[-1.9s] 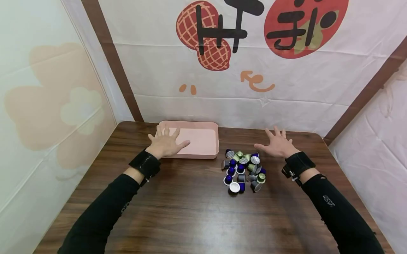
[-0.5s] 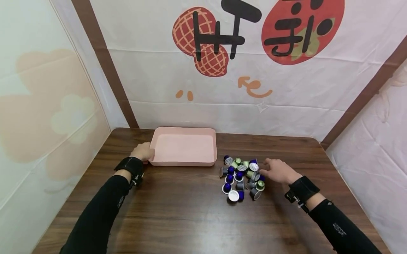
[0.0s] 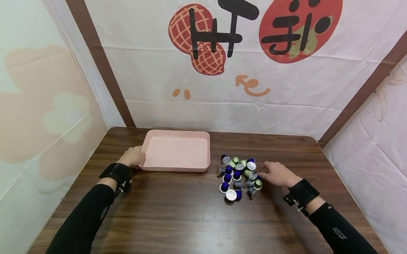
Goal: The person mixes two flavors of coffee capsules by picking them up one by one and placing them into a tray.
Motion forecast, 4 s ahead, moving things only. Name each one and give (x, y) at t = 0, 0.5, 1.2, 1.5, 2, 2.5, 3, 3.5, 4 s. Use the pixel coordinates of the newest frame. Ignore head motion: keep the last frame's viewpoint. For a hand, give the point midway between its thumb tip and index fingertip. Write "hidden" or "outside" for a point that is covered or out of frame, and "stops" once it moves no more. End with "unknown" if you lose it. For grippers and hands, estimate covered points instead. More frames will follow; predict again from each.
pink rectangular tray: (176, 150) (172, 163) (174, 179) (178, 185) stops
green coffee capsule: (258, 184) (258, 184) (258, 184) (257, 185) (258, 187) (260, 186) (263, 184) (249, 175) (221, 171)
left hand: (135, 154) (131, 164) (129, 179) (132, 187) stops
right hand: (252, 170) (253, 174) (250, 180) (248, 182) (250, 184) (250, 187) (252, 184) (237, 177) (210, 174)

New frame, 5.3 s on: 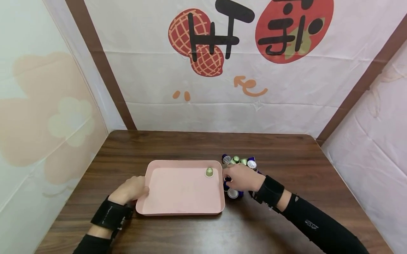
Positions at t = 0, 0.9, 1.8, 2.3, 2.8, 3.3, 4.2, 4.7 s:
blue coffee capsule: (240, 194) (239, 196) (229, 184) (205, 182) (185, 182) (174, 188) (164, 208) (164, 208)
right hand: (216, 180) (229, 197) (218, 186) (194, 184) (176, 184) (166, 189) (209, 180) (222, 197)

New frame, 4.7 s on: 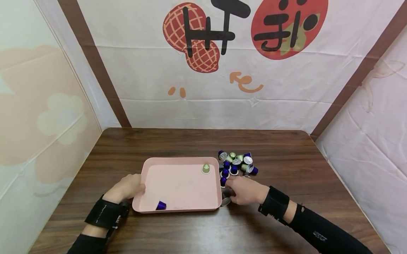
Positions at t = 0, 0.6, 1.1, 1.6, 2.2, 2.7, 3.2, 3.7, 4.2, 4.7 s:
dark gray coffee capsule: (226, 200) (225, 196) (226, 196) (231, 193) (220, 183) (195, 184) (181, 185) (201, 179) stops
right hand: (219, 193) (214, 197) (216, 197) (219, 194) (210, 185) (188, 185) (175, 186) (191, 170) (224, 165) (237, 183)

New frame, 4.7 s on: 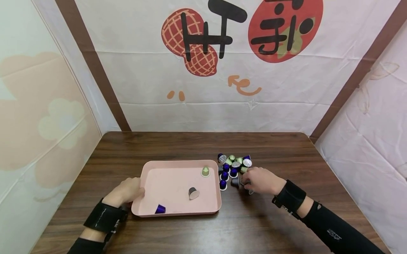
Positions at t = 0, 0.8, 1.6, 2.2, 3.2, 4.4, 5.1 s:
dark gray coffee capsule: (250, 190) (249, 191) (244, 189) (227, 184) (207, 195) (212, 199) (212, 199)
right hand: (236, 185) (238, 193) (232, 192) (214, 186) (196, 197) (233, 179) (236, 187)

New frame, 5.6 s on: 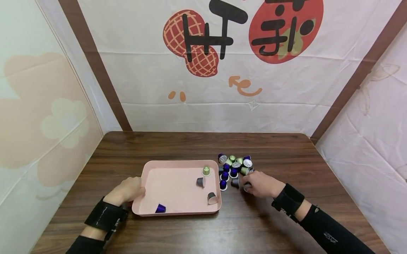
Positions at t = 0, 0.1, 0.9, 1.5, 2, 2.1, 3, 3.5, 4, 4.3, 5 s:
dark gray coffee capsule: (247, 186) (245, 185) (221, 178) (193, 182) (181, 183) (189, 184) stops
dark gray coffee capsule: (235, 183) (235, 183) (235, 183) (235, 183) (235, 183) (235, 183) (235, 183) (236, 184) (236, 188) (235, 187) (224, 180)
right hand: (235, 187) (234, 186) (210, 179) (185, 183) (174, 182) (176, 180) (225, 176) (226, 184) (224, 189) (223, 189) (211, 181)

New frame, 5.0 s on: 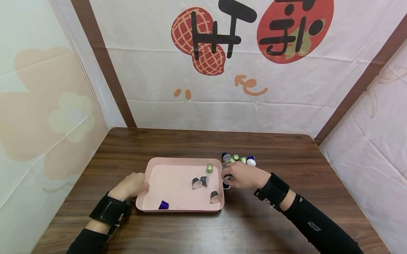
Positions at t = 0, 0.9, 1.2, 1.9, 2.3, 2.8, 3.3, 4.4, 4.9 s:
dark gray coffee capsule: (228, 179) (201, 191) (199, 195) stops
green coffee capsule: (248, 170) (248, 170) (248, 170) (248, 170) (248, 170) (248, 173) (246, 175) (239, 171) (221, 167)
right hand: (215, 179) (190, 194) (190, 192) (227, 169) (240, 167) (239, 172) (235, 176) (227, 172) (208, 170)

